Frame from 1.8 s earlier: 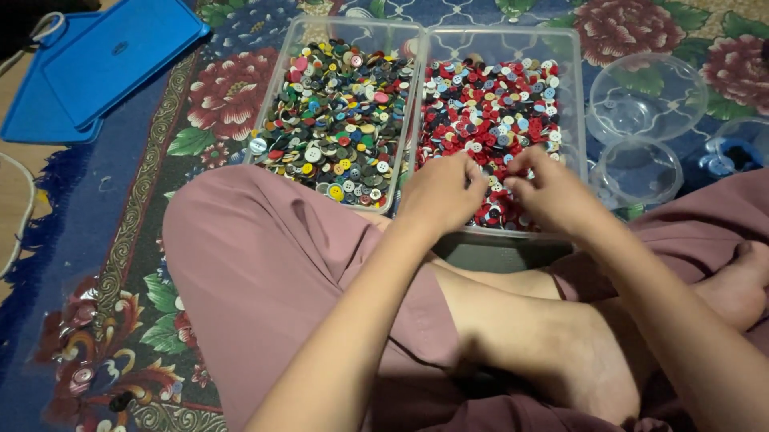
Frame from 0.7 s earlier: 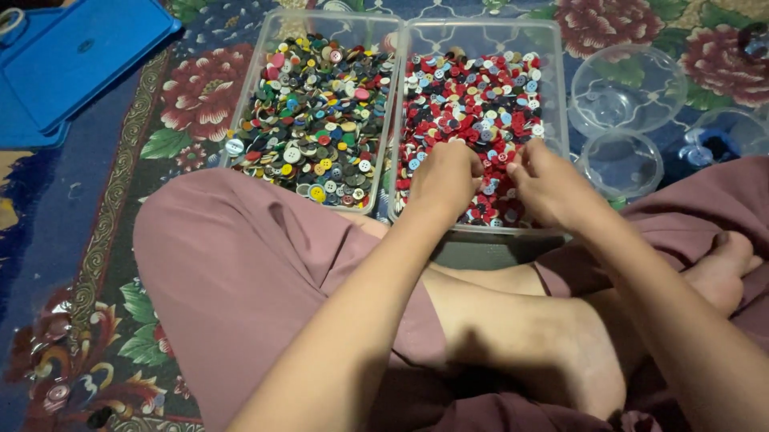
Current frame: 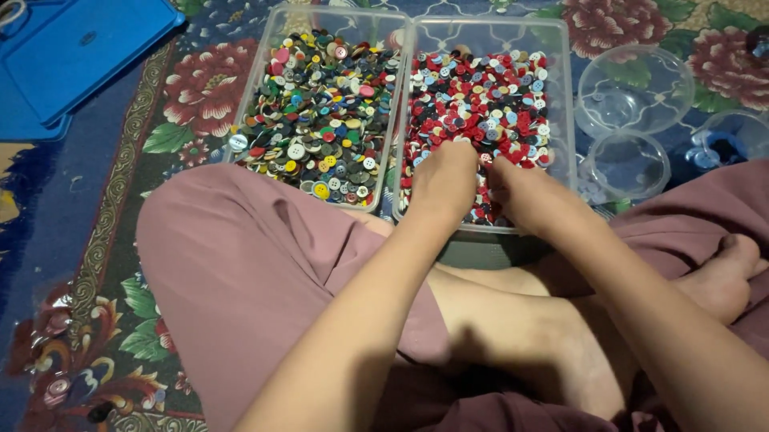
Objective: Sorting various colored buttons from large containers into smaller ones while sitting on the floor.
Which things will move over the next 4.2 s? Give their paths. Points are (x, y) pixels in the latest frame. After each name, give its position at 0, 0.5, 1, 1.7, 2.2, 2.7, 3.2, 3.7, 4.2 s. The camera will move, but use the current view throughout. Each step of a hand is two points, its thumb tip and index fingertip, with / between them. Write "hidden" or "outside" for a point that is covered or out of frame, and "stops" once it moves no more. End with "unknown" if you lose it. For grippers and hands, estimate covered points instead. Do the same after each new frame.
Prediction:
handful of lavender buttons: hidden hidden hidden hidden (417, 153) (402, 151) (387, 150) (371, 149) hidden
left hand: (465, 174)/(467, 171) (470, 182)/(464, 179) (446, 175)/(449, 173) (443, 176)/(449, 188) (418, 117)/(417, 128) (458, 153)/(447, 161) (437, 149)/(441, 155) (371, 119)/(372, 131) (433, 136)/(427, 152)
right hand: (497, 204)/(495, 187) (526, 137)/(525, 146) (551, 125)/(550, 152) (496, 204)/(495, 193) (542, 135)/(541, 147) (531, 120)/(513, 137) (490, 148)/(496, 170) (426, 174)/(414, 157) (464, 167)/(455, 153)

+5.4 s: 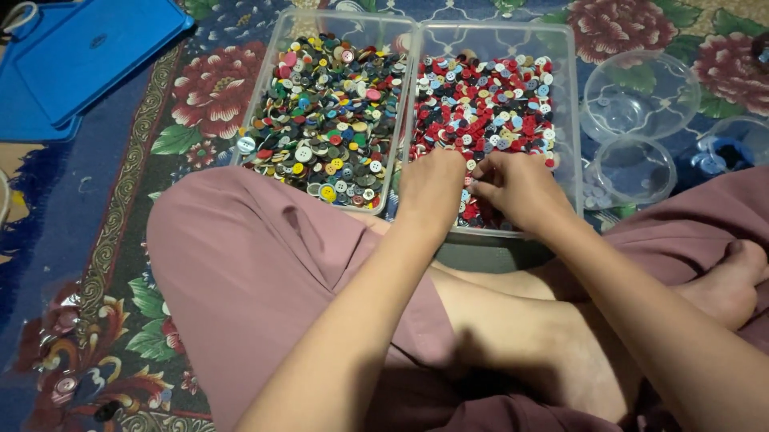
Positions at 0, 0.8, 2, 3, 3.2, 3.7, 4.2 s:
left hand: (440, 176)/(449, 181) (444, 176)/(449, 179) (497, 133)/(494, 139) (487, 120)/(485, 147) (492, 151)/(493, 145) (483, 142)/(484, 146) (463, 127)/(461, 134)
right hand: (478, 194)/(478, 181) (539, 136)/(550, 154) (503, 148)/(508, 143) (499, 149)/(503, 165) (515, 148)/(505, 169) (497, 163)/(508, 153) (515, 151)/(518, 159)

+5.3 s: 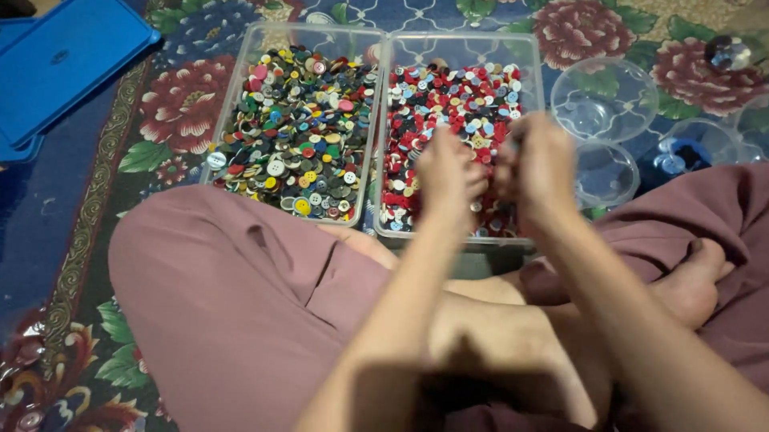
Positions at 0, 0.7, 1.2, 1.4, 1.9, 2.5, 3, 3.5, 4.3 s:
large clear round plastic tub: (602, 102) (602, 102) (602, 102) (602, 102) (602, 102) (626, 86) (665, 91) (691, 77) (611, 120)
handful of lavender buttons: hidden (651, 171) hidden hidden hidden (589, 177) stops
left hand: (442, 128)/(459, 145) (581, 115)/(648, 107) (598, 117)/(649, 108) (605, 114)/(671, 100) (591, 133)/(612, 110) (604, 199)/(570, 136) (614, 186)/(569, 128) (611, 193)/(570, 131) (455, 184)/(441, 161)
right hand: (527, 123)/(511, 132) (722, 127)/(696, 144) (705, 126)/(688, 127) (680, 132)/(684, 133) (682, 104)/(699, 87) (675, 102)/(675, 122) (699, 150)/(715, 143) (718, 130)/(744, 150) (668, 105)/(674, 125)

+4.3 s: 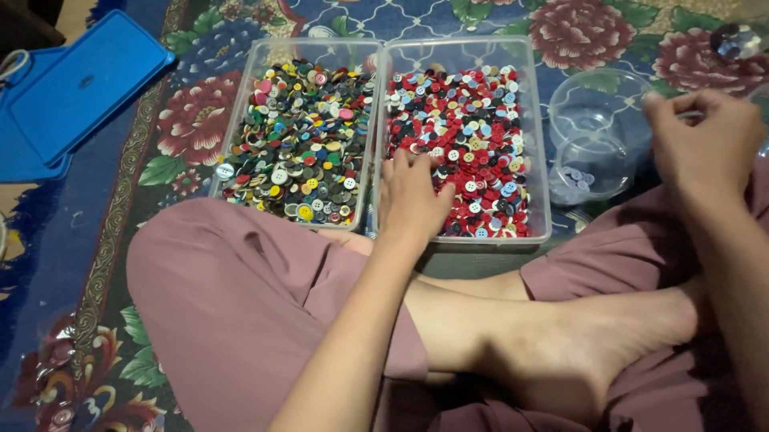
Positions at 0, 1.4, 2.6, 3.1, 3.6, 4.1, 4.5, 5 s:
large clear round plastic tub: (603, 118) (619, 124) stops
scoop of red, white and dark buttons: hidden hidden (444, 83) (453, 64) (472, 109) hidden hidden hidden
left hand: (447, 187)/(434, 164) (443, 171)/(425, 162) (405, 62)/(415, 76) (427, 30)/(443, 44) (435, 60)/(447, 75) (443, 169)/(448, 176) (432, 213)/(444, 199) (450, 240)/(457, 218)
right hand: (657, 101)/(665, 121) (470, 173)/(469, 172) (469, 60)/(473, 71) (477, 37)/(462, 38) (508, 69)/(489, 78) (514, 145)/(501, 168) (497, 230)/(470, 214) (481, 224)/(481, 222)

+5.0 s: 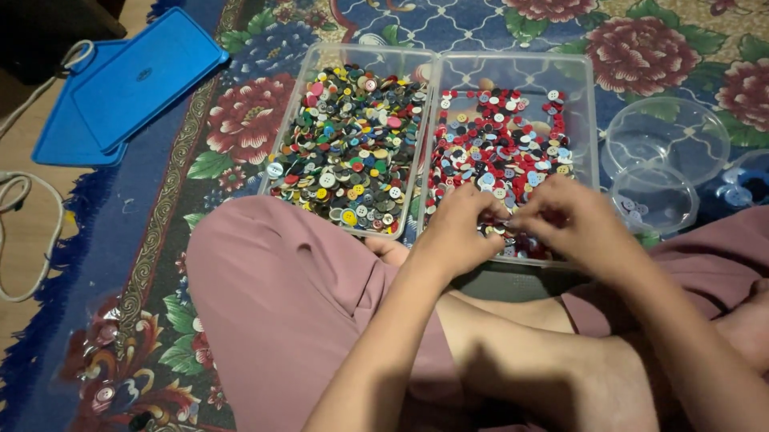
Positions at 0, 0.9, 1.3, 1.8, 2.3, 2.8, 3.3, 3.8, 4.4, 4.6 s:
left hand: (494, 239)/(501, 219) (499, 202)/(500, 189) (502, 193)/(500, 184) (486, 157)/(484, 149) (472, 223)/(471, 216) (457, 202)/(452, 191) (484, 197)/(478, 194) (481, 171)/(477, 179) (459, 150)/(476, 162) (459, 192)/(469, 192)
right hand: (524, 226)/(525, 224) (519, 210)/(515, 194) (556, 178)/(548, 194) (566, 174)/(543, 171) (517, 226)/(517, 212) (524, 204)/(516, 185) (514, 211)/(511, 201) (537, 184)/(535, 187) (543, 171)/(520, 169) (492, 217)/(492, 207)

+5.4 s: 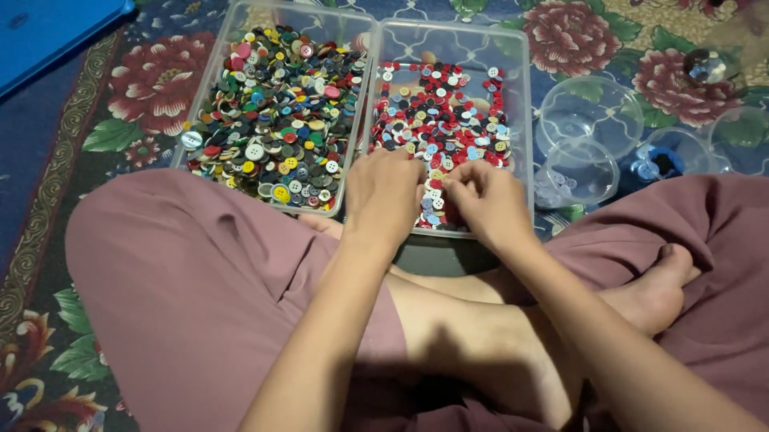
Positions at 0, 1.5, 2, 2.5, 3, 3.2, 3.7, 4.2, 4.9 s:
left hand: (418, 186)/(417, 183) (396, 180)/(396, 155) (422, 218)/(429, 217) (424, 208)/(430, 214) (424, 210)/(427, 214) (424, 203)/(425, 215) (395, 132)/(401, 144) (423, 213)/(432, 210) (450, 186)/(449, 187)
right hand: (447, 191)/(446, 186) (469, 151)/(466, 155) (476, 162)/(474, 168) (459, 198)/(459, 199) (466, 229)/(460, 221) (464, 221)/(459, 216) (457, 228)/(452, 215) (460, 218)/(455, 210) (533, 147)/(518, 162)

